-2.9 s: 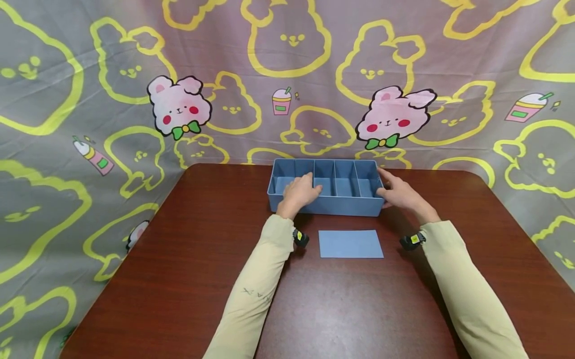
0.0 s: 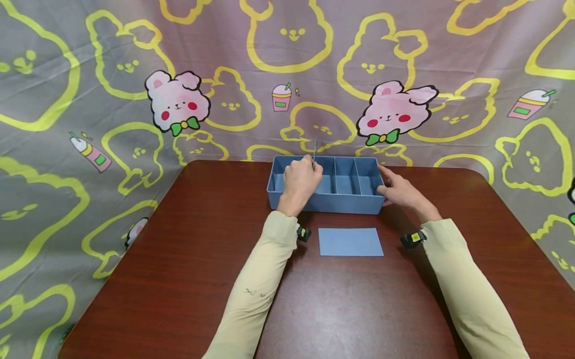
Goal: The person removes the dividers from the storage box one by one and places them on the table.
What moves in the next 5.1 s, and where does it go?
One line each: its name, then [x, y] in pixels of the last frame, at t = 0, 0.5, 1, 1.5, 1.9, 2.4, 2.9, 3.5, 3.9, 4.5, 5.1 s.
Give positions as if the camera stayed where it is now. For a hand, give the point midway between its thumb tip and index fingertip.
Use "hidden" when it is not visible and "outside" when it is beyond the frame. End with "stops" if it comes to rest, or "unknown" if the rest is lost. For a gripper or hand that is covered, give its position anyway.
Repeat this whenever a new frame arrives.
blue plastic divider: [314, 161] [314, 152] [319, 158] [297, 166] [305, 168] [311, 180] [304, 204] [295, 214] [293, 221] [288, 226] [292, 226]
left hand: [313, 168] [310, 160] [311, 160] [287, 169] [287, 170] [292, 177] [291, 198] [282, 210] [283, 215] [281, 221] [281, 223]

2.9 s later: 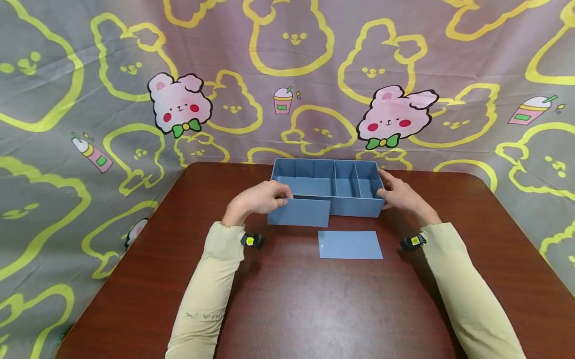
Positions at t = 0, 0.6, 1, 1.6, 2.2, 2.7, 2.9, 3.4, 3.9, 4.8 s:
blue plastic divider: [299, 211] [288, 222] [287, 229] [283, 233] [285, 234] [265, 234] stops
left hand: [290, 203] [280, 214] [281, 219] [279, 224] [280, 227] [281, 222] [287, 219] [306, 204] [324, 193] [337, 162]

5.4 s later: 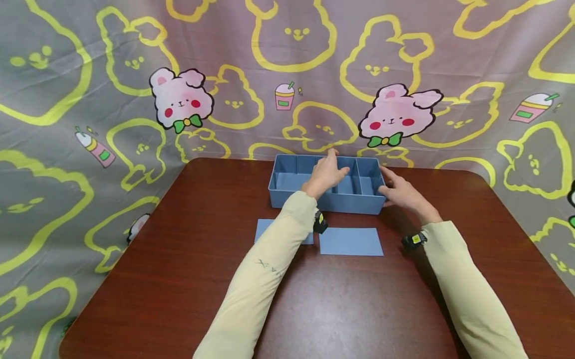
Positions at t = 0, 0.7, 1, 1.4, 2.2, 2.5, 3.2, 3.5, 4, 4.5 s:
blue plastic divider: [336, 184] [335, 174] [335, 174] [336, 171] [338, 168] [338, 166] [339, 163] [338, 161] [335, 156] [325, 150]
left hand: [344, 159] [343, 164] [339, 171] [340, 182] [338, 183] [339, 180] [340, 173] [341, 172] [338, 166] [323, 150]

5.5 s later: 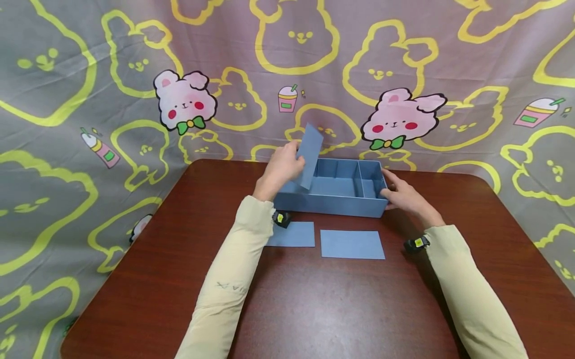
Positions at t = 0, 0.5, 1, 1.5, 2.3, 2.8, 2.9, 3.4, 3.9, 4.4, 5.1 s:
blue plastic divider: [309, 156] [303, 159] [296, 157] [285, 160] [266, 173] [262, 174] [259, 175] [256, 178] [252, 186] [249, 193] [246, 201]
left hand: [302, 149] [294, 156] [283, 154] [273, 155] [253, 168] [245, 171] [243, 171] [241, 175] [241, 182] [237, 192] [233, 200]

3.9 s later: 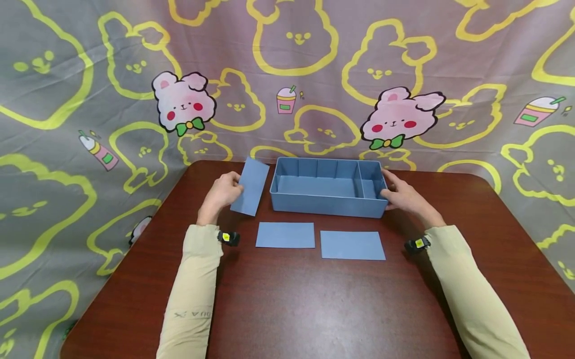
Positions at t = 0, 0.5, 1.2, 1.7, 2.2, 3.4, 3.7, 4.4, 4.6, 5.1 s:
blue plastic divider: [250, 186] [247, 194] [244, 202] stops
left hand: [241, 183] [237, 193] [233, 201] [232, 205] [231, 207] [257, 180] [265, 175] [283, 160] [290, 158] [308, 157]

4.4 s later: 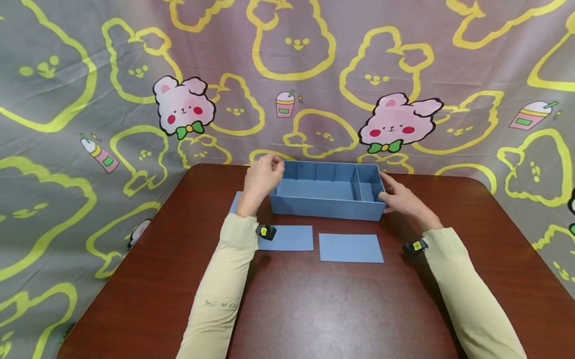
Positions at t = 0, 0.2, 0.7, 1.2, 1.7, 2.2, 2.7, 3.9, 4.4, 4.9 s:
left hand: [282, 164] [288, 162] [307, 161] [325, 163] [337, 166] [345, 169] [355, 172] [364, 180] stops

